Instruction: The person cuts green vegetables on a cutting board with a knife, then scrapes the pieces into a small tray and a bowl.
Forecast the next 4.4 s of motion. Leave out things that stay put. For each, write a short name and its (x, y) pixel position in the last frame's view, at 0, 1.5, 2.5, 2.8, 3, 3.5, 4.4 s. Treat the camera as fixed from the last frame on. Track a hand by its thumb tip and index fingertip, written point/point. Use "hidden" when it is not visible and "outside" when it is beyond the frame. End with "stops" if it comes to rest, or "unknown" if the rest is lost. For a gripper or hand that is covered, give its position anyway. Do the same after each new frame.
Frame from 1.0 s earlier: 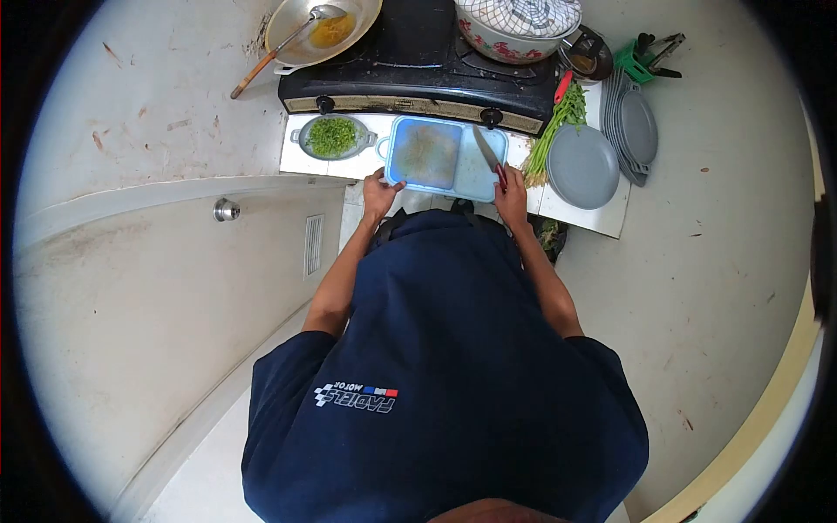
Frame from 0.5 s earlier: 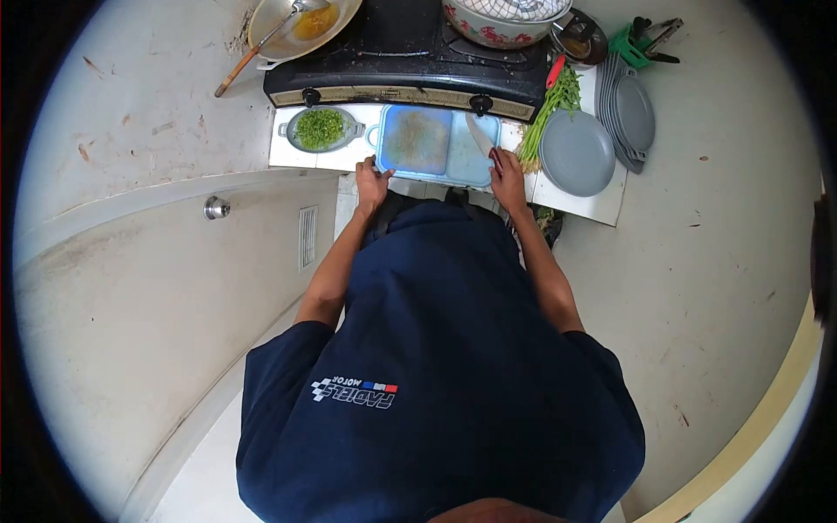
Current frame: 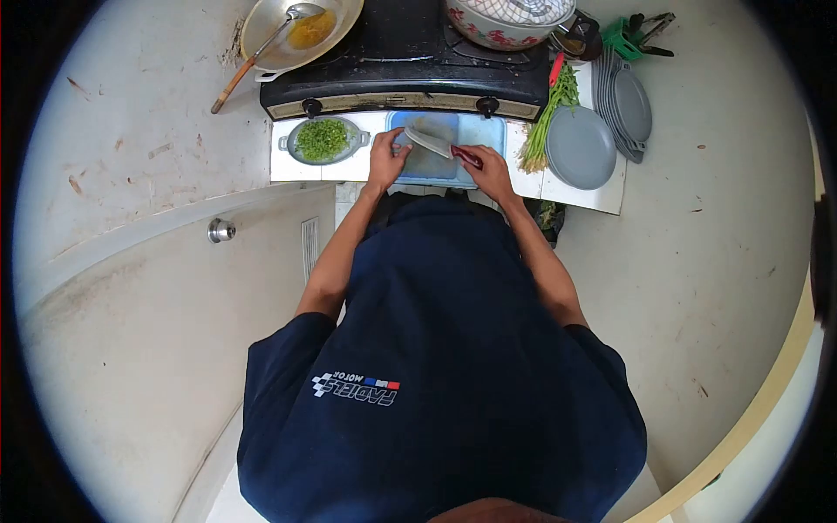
red-handled knife: (442, 148) (425, 119) stops
left hand: (412, 147)/(401, 127) (301, 151)/(300, 143) (297, 159)/(295, 150) (295, 162)/(295, 150) (289, 161)/(285, 146) stops
right hand: (465, 163)/(461, 147) (365, 151)/(365, 142) (330, 146)/(329, 135) (311, 143)/(308, 132) (303, 150)/(297, 138) (317, 161)/(304, 150) (337, 152)/(334, 141)

